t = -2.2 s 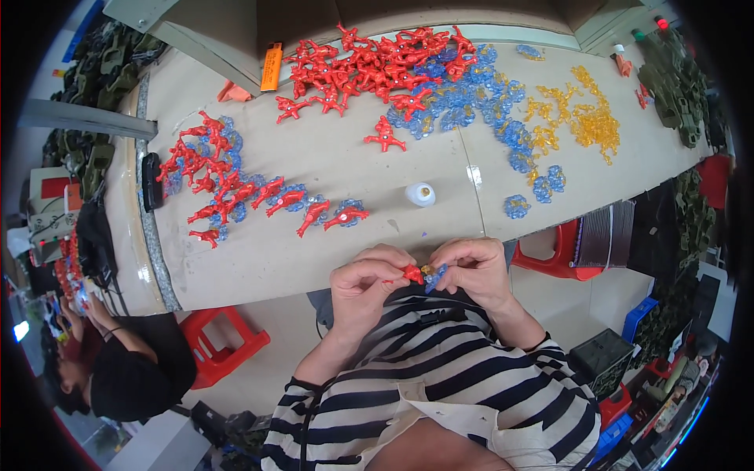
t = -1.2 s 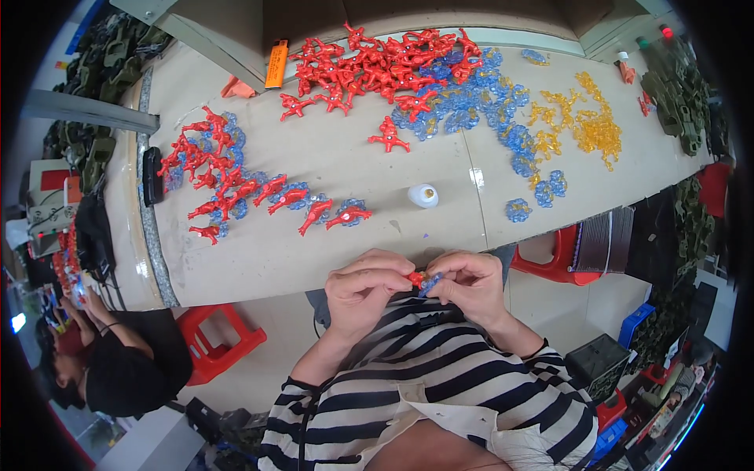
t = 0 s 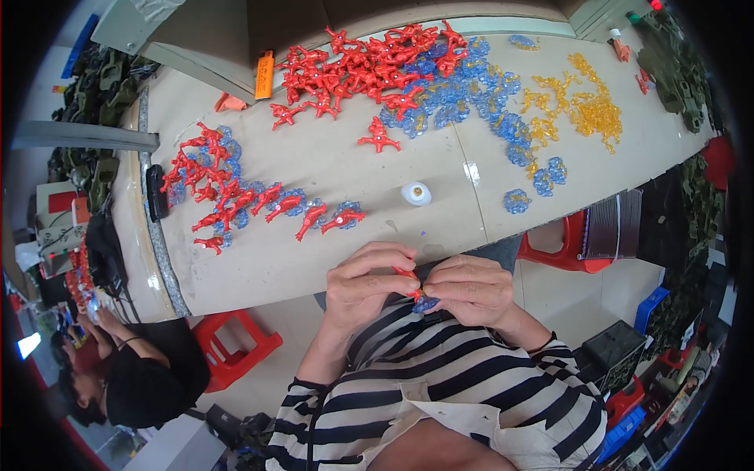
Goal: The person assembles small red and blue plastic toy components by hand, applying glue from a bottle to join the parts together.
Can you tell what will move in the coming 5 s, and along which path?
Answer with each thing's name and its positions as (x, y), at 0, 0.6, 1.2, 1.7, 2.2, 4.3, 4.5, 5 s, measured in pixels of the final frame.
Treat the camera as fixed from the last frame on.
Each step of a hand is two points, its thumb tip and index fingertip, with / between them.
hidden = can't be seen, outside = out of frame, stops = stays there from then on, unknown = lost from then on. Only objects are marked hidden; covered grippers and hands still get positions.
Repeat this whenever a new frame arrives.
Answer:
white glue bottle: (416, 193) (416, 193) (416, 193) (416, 193) (532, 207) (475, 260) (470, 260) (476, 263)
red toy figure: (408, 280) (407, 286) (395, 284) (345, 244) (264, 243) stops
blue translucent toy base: (425, 304) (420, 312) (409, 309) (341, 277) (274, 242) stops
red toy figure: (378, 137) (378, 137) (378, 137) (378, 137) (378, 137) (386, 246) (390, 249) (395, 248)
left hand: (409, 287)/(416, 284) (407, 287)/(416, 296) (395, 291)/(397, 289) (342, 257)/(344, 238) (438, 206)/(444, 183) (388, 254)/(386, 225) (389, 255)/(391, 224) (395, 258)/(396, 213)
right hand: (427, 304)/(429, 287) (427, 311)/(430, 296) (413, 311)/(413, 292) (423, 227)/(438, 187) (507, 209)/(523, 187) (454, 270)/(467, 236) (448, 269)/(459, 237) (455, 271)/(464, 238)

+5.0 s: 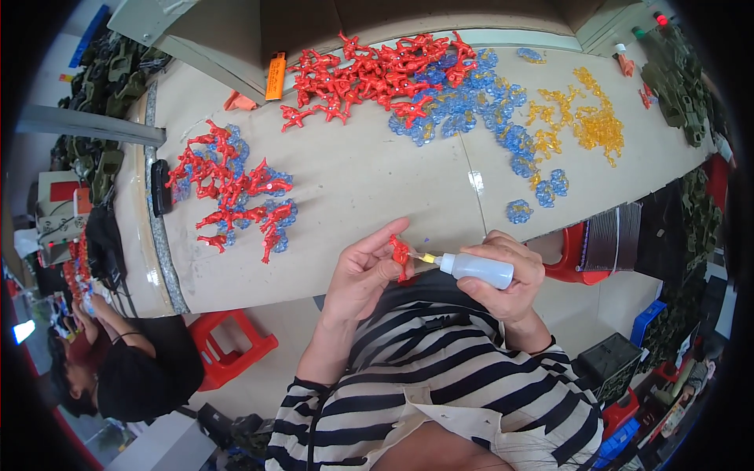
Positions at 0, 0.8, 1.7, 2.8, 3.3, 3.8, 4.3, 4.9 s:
white glue bottle: (478, 270) (396, 198) stops
red toy figure: (399, 253) (379, 263) (407, 273) (413, 287) (404, 293) (400, 286) (402, 289) (394, 290)
blue translucent toy base: hidden hidden (428, 257) (433, 293) (420, 309) (417, 302) (414, 310) (412, 308)
left hand: (398, 263)/(401, 219) (379, 270)/(380, 247) (406, 283)/(412, 260) (415, 289)/(415, 286) (407, 303)/(400, 298) (401, 290)/(406, 292) (404, 297)/(403, 296) (396, 297)/(400, 296)
right hand: (457, 278)/(467, 246) (413, 217)/(408, 186) (443, 267)/(433, 248) (432, 293)/(429, 280) (426, 306)/(424, 292) (424, 303)/(425, 289) (425, 310)/(426, 294) (418, 305)/(416, 290)

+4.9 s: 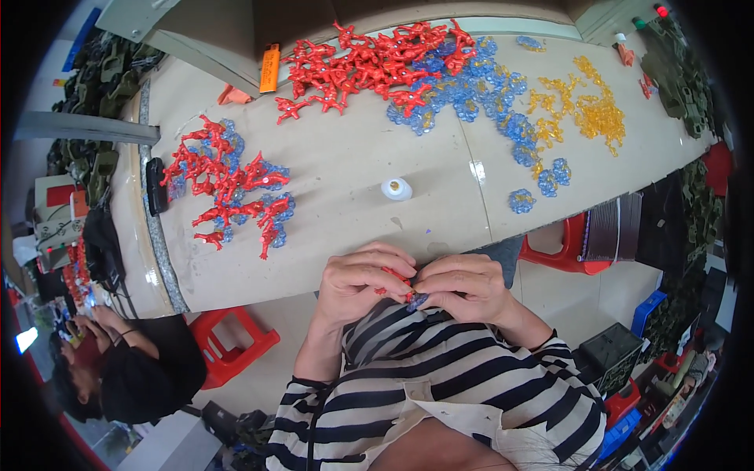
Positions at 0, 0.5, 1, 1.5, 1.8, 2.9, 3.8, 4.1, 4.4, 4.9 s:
white glue bottle: (397, 188) (402, 191) (431, 201) (464, 199) (467, 228) (469, 267) (421, 205) (414, 206) stops
red toy figure: (398, 284) (368, 263) (337, 241) (309, 221) stops
blue translucent toy base: (417, 301) (383, 272) (350, 241) (318, 211) stops
bunch of red toy figures: (323, 92) (323, 92) (373, 112) (399, 165) stops
red toy figure: hidden hidden hidden (390, 208) (387, 242) (390, 248) (390, 253) (390, 254) (399, 255) (407, 263)
blue translucent toy base: hidden hidden hidden (446, 133) (446, 133) (446, 133) (446, 133) (446, 133) (449, 132) (461, 154)
left hand: (400, 291)/(405, 290) (347, 214)/(339, 182) (375, 147)/(361, 94) (387, 228)/(377, 188) (400, 254)/(385, 214) (371, 239)/(393, 241) (376, 250)/(392, 239) (374, 251)/(393, 243) (386, 254)/(402, 243) (394, 262)/(412, 250)
right hand: (422, 299)/(421, 283) (395, 205)/(397, 172) (419, 211)/(424, 186) (445, 209)/(453, 176) (448, 240)/(452, 203) (451, 277)/(458, 243) (420, 219)/(421, 191) (462, 155)/(465, 136) (453, 126)/(457, 111) (461, 162)/(457, 139)

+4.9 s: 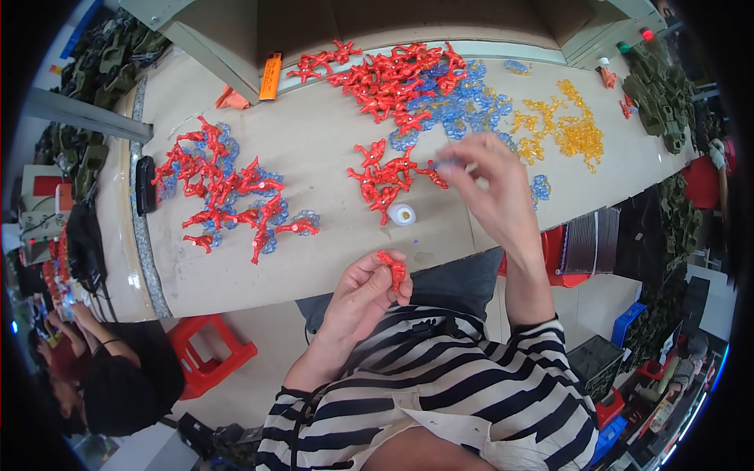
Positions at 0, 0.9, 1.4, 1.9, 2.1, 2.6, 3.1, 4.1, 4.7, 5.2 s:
white glue bottle: (402, 214) (402, 214) (402, 214) (402, 214) (402, 214) (402, 214) (402, 214) (483, 268) (467, 273) (478, 271)
red toy figure: (395, 270) (412, 277) (410, 280) (401, 289) (401, 291) (402, 300) (340, 255) (320, 222) stops
blue translucent toy base: (449, 166) (434, 281) (429, 284) (417, 303) (415, 304) (417, 314) (351, 245) (326, 215) stops
red toy figure: (384, 201) (384, 201) (384, 201) (384, 201) (384, 201) (384, 201) (384, 201) (397, 264) (387, 262) (394, 263)
left hand: (382, 268)/(399, 257) (407, 281)/(407, 268) (403, 278)/(407, 270) (406, 300)/(399, 284) (405, 299)/(398, 288) (404, 304)/(405, 292) (338, 261)/(338, 242) (394, 267)/(393, 234) (378, 265)/(387, 231) (386, 267)/(391, 229)
right hand: (449, 174)/(445, 152) (435, 277)/(431, 262) (428, 286)/(423, 271) (420, 303)/(423, 286) (419, 306)/(423, 288) (420, 309)/(421, 295) (418, 262)/(426, 235) (454, 281)/(468, 247) (445, 283)/(456, 251) (455, 284)/(465, 251)

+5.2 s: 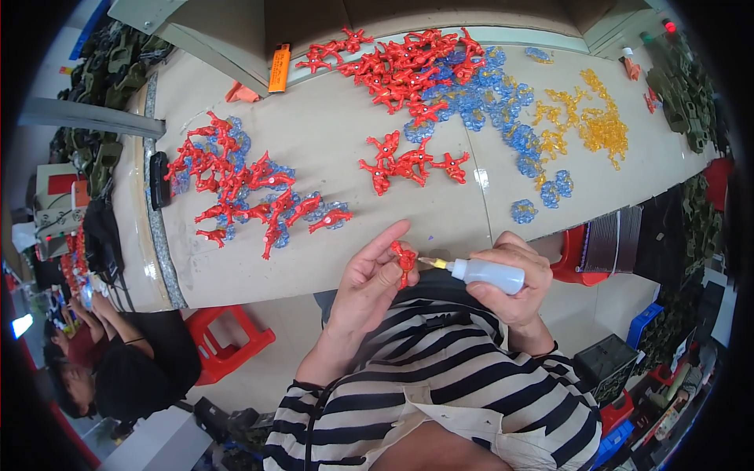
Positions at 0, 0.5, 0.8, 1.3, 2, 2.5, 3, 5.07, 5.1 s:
white glue bottle: (489, 274) (416, 216) stops
red toy figure: (405, 261) (390, 265) (396, 266) (432, 276) (418, 277) (425, 277) (427, 285) (420, 292) (420, 292)
blue translucent toy base: (523, 212) (523, 212) (521, 211) (462, 255) (448, 282) (444, 285) (439, 289) (428, 311) (428, 311)
left hand: (396, 266)/(403, 225) (384, 270)/(387, 245) (390, 272)/(395, 249) (423, 280)/(436, 257) (420, 285)/(412, 271) (423, 285)/(419, 278) (413, 289)/(421, 291) (416, 298)/(421, 291) (416, 299)/(422, 292)
right hand: (466, 286)/(477, 252) (419, 232)/(423, 202) (527, 217)/(530, 200) (457, 269)/(457, 232) (449, 278)/(442, 263) (445, 284)/(438, 271) (442, 286)/(433, 274) (427, 312)/(437, 294) (427, 313)/(436, 295)

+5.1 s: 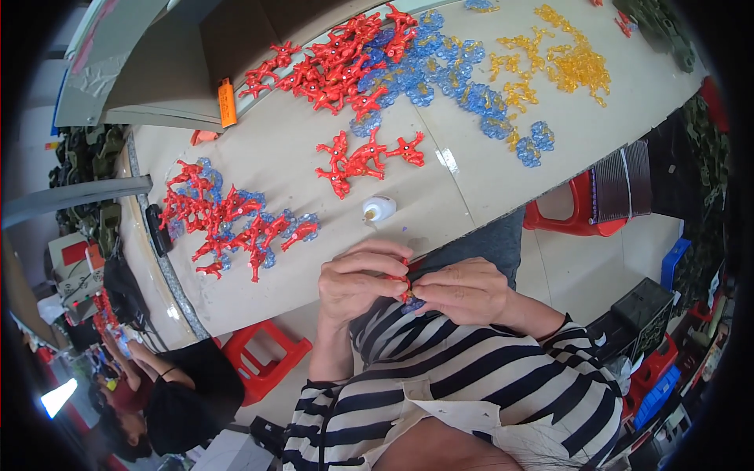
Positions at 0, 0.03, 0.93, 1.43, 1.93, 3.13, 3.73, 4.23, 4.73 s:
white glue bottle: (379, 208) (379, 208) (379, 208) (379, 208) (379, 208) (444, 212) (434, 213) (438, 225) (452, 253)
red toy figure: (403, 286) (403, 286) (404, 283) (401, 287) (332, 246) (265, 254) stops
blue translucent toy base: (413, 305) (413, 305) (415, 305) (418, 300) (328, 235) (247, 254) stops
red toy figure: hidden hidden hidden hidden hidden (412, 222) (370, 238) (381, 247) (377, 256)
left hand: (402, 293)/(403, 286) (402, 293)/(403, 286) (405, 296)/(410, 289) (404, 294)/(410, 286) (335, 254)/(324, 241) (404, 228)/(394, 206) (374, 244)/(364, 224) (387, 256)/(383, 230) (361, 255)/(377, 231)
right hand: (417, 304)/(420, 286) (417, 305)/(419, 287) (421, 308)/(424, 291) (422, 297)/(422, 283) (402, 236)/(402, 192) (426, 224)/(433, 191) (420, 232)/(423, 192) (421, 242)/(419, 213) (435, 264)/(440, 227)

